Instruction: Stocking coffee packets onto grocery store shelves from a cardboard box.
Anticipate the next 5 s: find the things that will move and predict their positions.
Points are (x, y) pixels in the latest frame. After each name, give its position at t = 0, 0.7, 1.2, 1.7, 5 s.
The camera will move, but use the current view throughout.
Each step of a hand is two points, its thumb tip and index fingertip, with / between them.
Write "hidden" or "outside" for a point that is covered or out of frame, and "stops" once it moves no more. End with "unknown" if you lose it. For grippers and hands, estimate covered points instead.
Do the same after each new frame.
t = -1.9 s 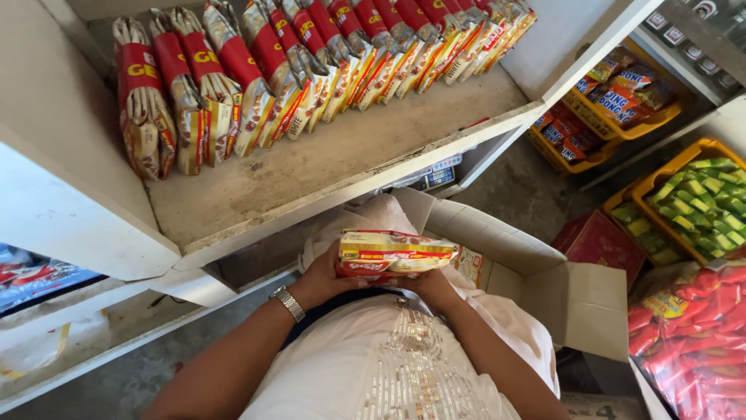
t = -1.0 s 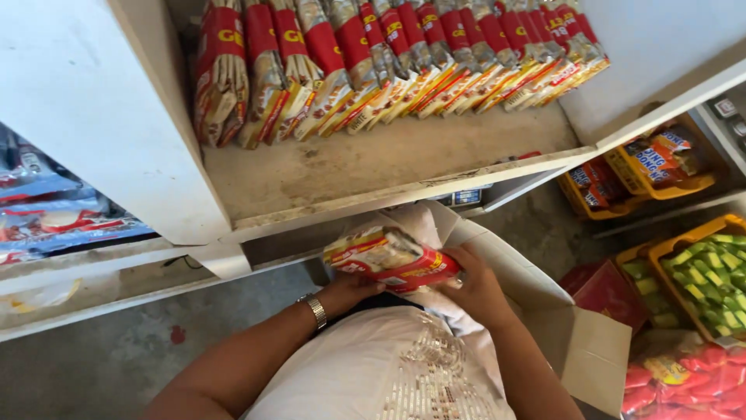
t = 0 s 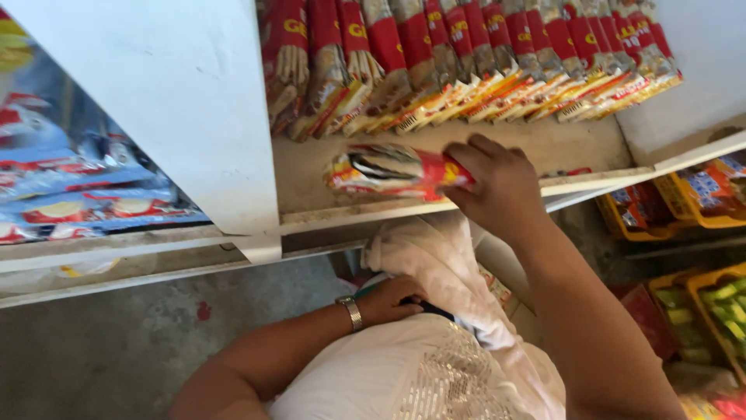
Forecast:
red-banded coffee sachet bundle: (399, 173) (327, 130) (338, 135) (346, 133) (331, 128)
left hand: (421, 310)/(426, 299) (416, 311)/(422, 302) (421, 311)/(426, 304) (421, 310)/(430, 304) (369, 301)/(370, 303)
right hand: (443, 192)/(445, 153) (364, 143)/(351, 96) (370, 168)/(387, 135) (380, 165)/(390, 127) (557, 330)/(557, 321)

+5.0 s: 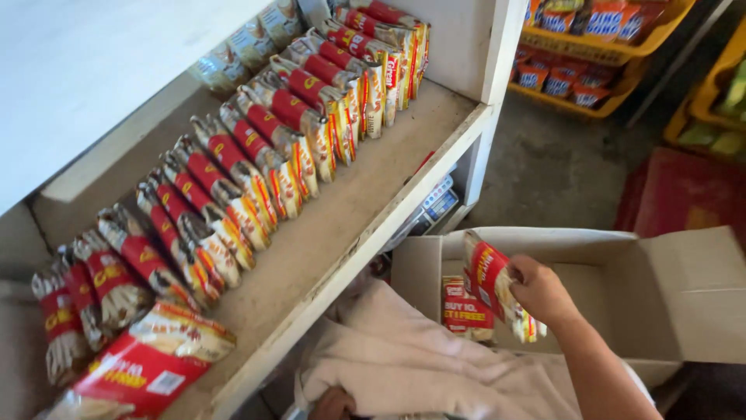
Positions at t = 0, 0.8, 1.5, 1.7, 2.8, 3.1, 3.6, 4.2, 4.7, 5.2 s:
red-banded coffee sachet bundle: (501, 287) (390, 388) (355, 400) (343, 385) (331, 388) (334, 384) (336, 385) (336, 383) (341, 373) (352, 348)
left hand: (353, 407)/(353, 410) outside/(346, 385) outside/(337, 383) outside/(332, 373) outside/(309, 356) (329, 414)/(308, 354) (329, 412)/(306, 352) (332, 411)/(311, 352) (339, 396)/(323, 353) (343, 387)/(336, 362)
right hand: (517, 287)/(512, 279) outside outside/(363, 340) (372, 388)/(372, 335) (345, 402)/(351, 351) (348, 399)/(356, 344) (350, 398)/(356, 349) (350, 398)/(356, 346) (356, 378)/(359, 330) (376, 394)/(375, 355)

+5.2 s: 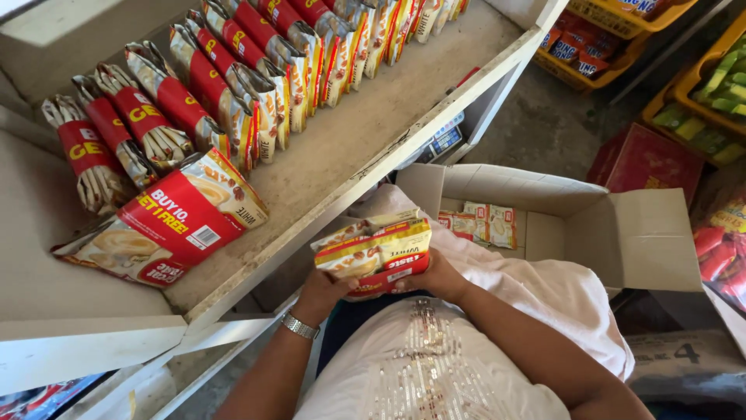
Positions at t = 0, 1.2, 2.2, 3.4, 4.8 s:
red-banded coffee sachet bundle: (373, 253) (281, 159) (288, 143) (294, 166) (298, 175)
left hand: (358, 288)/(351, 266) (380, 312)/(383, 299) (381, 307)/(385, 298) (378, 314)/(384, 307) (354, 332)/(356, 328)
right hand: (397, 293)/(397, 261) (333, 150)/(309, 125) (328, 134)/(329, 113) (323, 144)/(326, 129) (504, 233)/(508, 233)

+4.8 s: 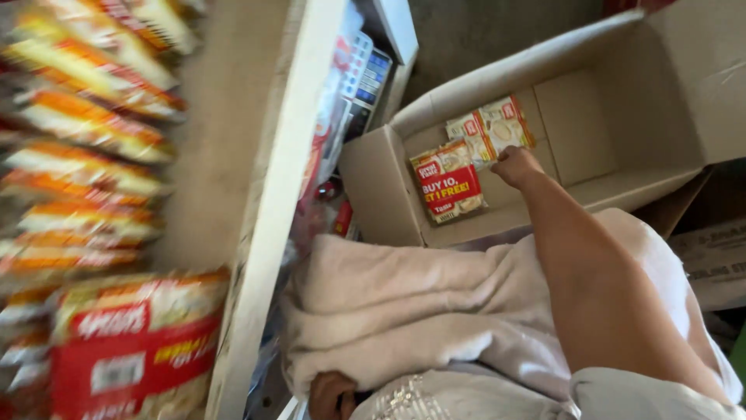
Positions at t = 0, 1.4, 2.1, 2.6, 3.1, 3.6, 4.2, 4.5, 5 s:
red-banded coffee sachet bundle: (448, 183) (447, 179) (447, 248) (348, 345) (308, 409) outside outside (336, 397) outside
left hand: (355, 392)/(354, 389) (378, 401)/(371, 393) (357, 382)/(348, 355) (327, 391)/(295, 359) outside/(253, 381) (315, 409)/(274, 384) (344, 417)/(293, 372) (351, 393)/(310, 357) outside/(301, 388)
right hand: (495, 169)/(501, 165) (454, 187)/(462, 183) (490, 285)/(476, 237) (389, 363)/(378, 325) (355, 410)/(329, 359) outside/(303, 381) outside outside/(268, 408) outside

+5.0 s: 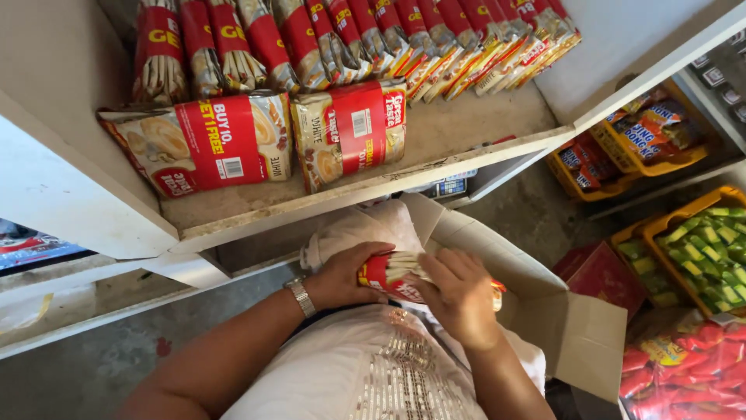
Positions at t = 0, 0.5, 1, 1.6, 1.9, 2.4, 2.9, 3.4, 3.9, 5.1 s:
red-banded coffee sachet bundle: (422, 278) (409, 271) (411, 270) (412, 276) (421, 269) (496, 118) (488, 109) (474, 111) (468, 102) (468, 102)
left hand: (387, 304)/(392, 249) (387, 280)/(398, 241) (389, 286)/(406, 249) (385, 284)/(408, 246) (391, 268)/(409, 236) (453, 129)/(465, 83) (460, 108)/(475, 70) (452, 101)/(471, 72) (457, 183)/(477, 181) (404, 279)/(400, 288)
right hand: (408, 283)/(415, 261) (426, 273)/(455, 237) (398, 294)/(416, 260) (434, 295)/(447, 261) (507, 292)/(522, 284) (465, 323)/(472, 317) (466, 320)/(471, 316) (470, 322)/(473, 318) (468, 325)/(472, 318) (474, 296)/(467, 303)

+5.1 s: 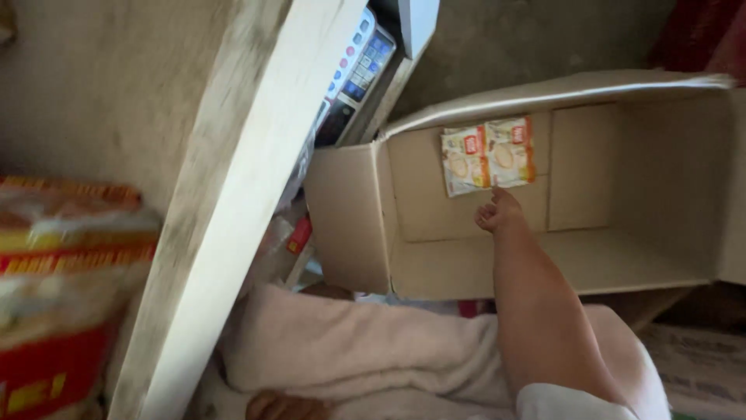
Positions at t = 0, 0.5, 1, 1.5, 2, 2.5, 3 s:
loose strip of white coffee sachets: (487, 156) (483, 150) (480, 171) (481, 237) outside outside outside
right hand: (495, 188)/(492, 197) (481, 158)/(474, 171) (476, 160)/(477, 165) (512, 287)/(509, 251) outside outside outside

